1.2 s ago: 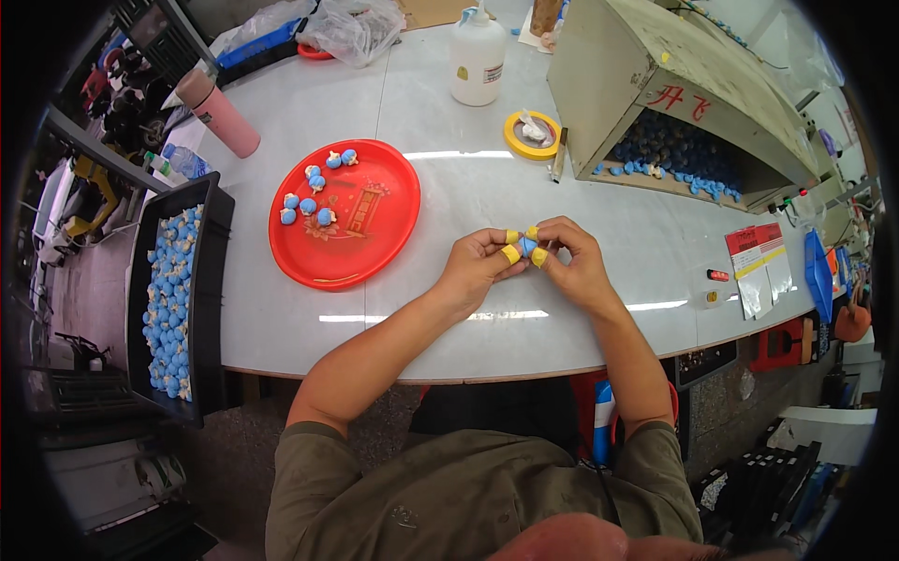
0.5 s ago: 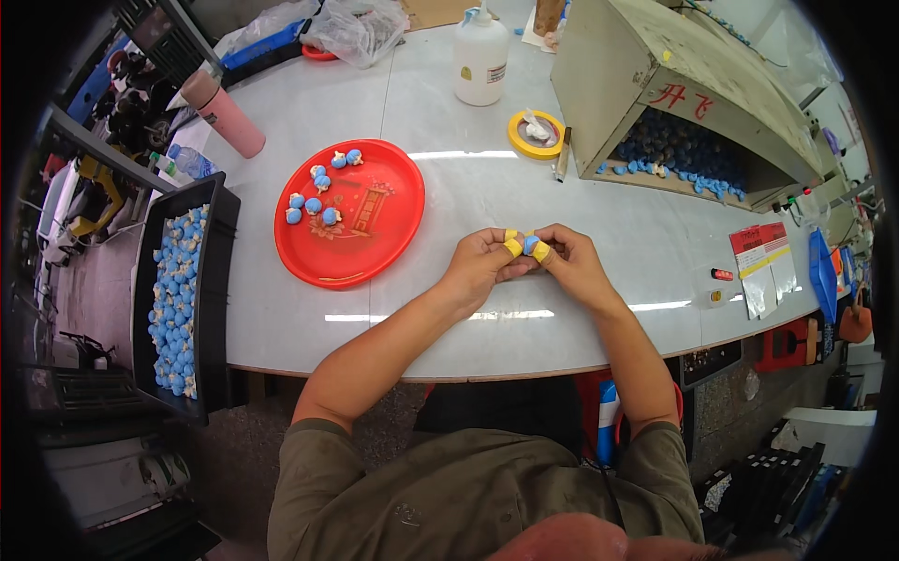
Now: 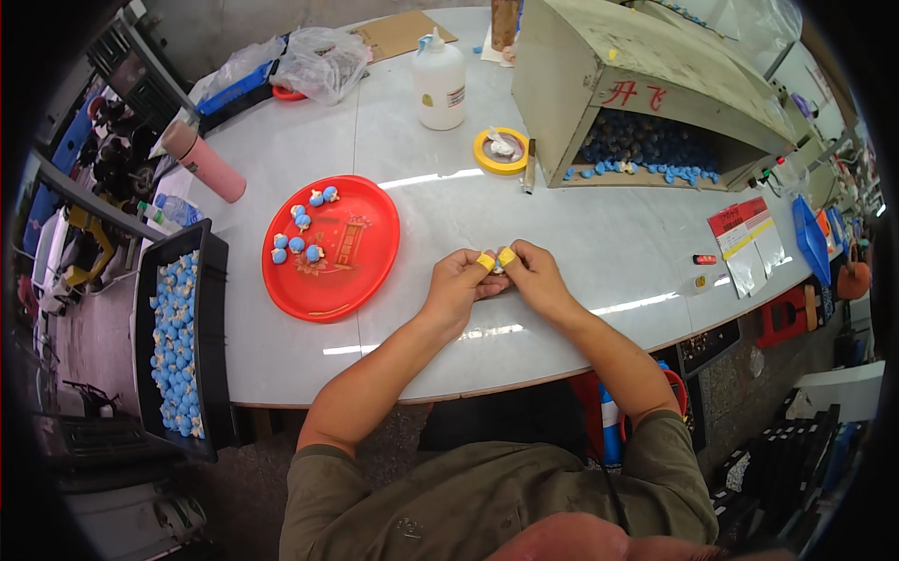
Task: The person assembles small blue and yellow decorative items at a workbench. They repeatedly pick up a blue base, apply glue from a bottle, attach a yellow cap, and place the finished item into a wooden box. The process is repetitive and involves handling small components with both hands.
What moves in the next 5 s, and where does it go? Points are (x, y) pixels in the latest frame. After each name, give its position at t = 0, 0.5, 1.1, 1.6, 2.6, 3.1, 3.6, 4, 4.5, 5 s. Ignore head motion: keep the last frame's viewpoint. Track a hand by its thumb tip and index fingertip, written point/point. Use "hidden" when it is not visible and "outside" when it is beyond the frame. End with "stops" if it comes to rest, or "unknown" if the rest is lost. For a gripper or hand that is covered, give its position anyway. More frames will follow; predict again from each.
right hand: (501, 253)/(506, 267) (506, 253)/(513, 270) (512, 256)/(518, 270) (512, 256)/(518, 270) (512, 262)/(504, 256) stops

